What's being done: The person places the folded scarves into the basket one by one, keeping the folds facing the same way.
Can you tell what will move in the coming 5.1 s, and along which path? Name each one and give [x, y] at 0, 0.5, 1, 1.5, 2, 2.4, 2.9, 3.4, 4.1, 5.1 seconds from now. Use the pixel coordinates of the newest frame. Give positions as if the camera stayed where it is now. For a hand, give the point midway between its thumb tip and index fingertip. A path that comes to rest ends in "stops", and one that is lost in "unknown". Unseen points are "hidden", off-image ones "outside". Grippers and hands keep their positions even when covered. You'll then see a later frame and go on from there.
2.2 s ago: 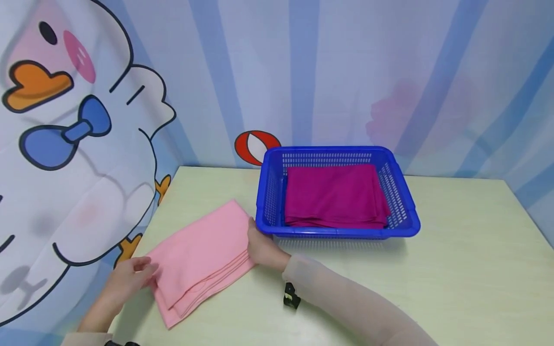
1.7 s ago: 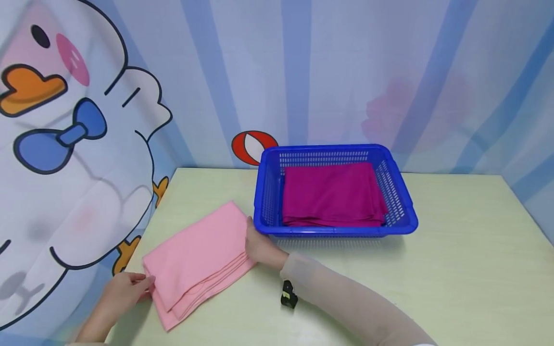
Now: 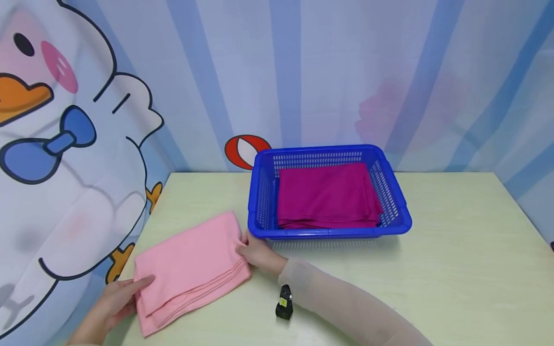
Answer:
folded light pink scarf: [191, 271] [189, 272] [185, 272] [181, 272] [175, 271] [171, 270] [165, 266] [167, 259] [179, 248] [191, 244]
left hand: [163, 271] [164, 270] [157, 263] [151, 260] [144, 258] [141, 256] [131, 251] [137, 243] [142, 233] [152, 229]
right hand: [242, 242] [239, 244] [236, 247] [231, 250] [226, 248] [224, 247] [219, 243] [223, 233] [235, 223] [247, 218]

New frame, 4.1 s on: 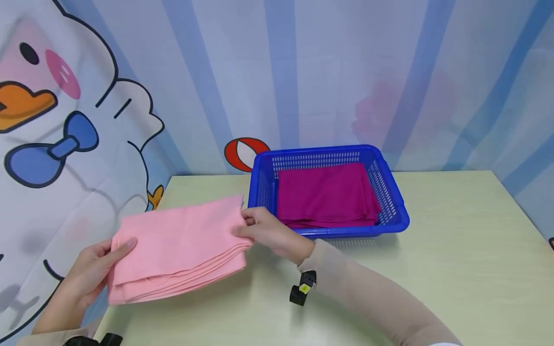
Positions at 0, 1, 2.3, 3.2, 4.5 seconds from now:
folded light pink scarf: [180, 249] [191, 244] [218, 230] [241, 220] [268, 205]
left hand: [144, 234] [153, 231] [178, 216] [200, 206] [226, 189]
right hand: [235, 224] [247, 218] [271, 206] [290, 200] [315, 186]

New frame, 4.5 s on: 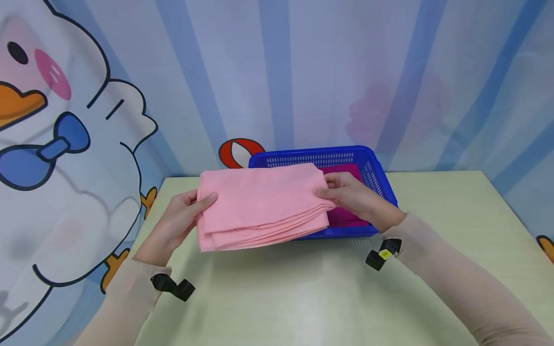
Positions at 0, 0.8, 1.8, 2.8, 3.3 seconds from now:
folded light pink scarf: [263, 206] [280, 193] [296, 183] [307, 176] hidden
left hand: [221, 191] [236, 178] [251, 169] [264, 163] unknown
right hand: [310, 187] [324, 177] [337, 168] [346, 162] unknown

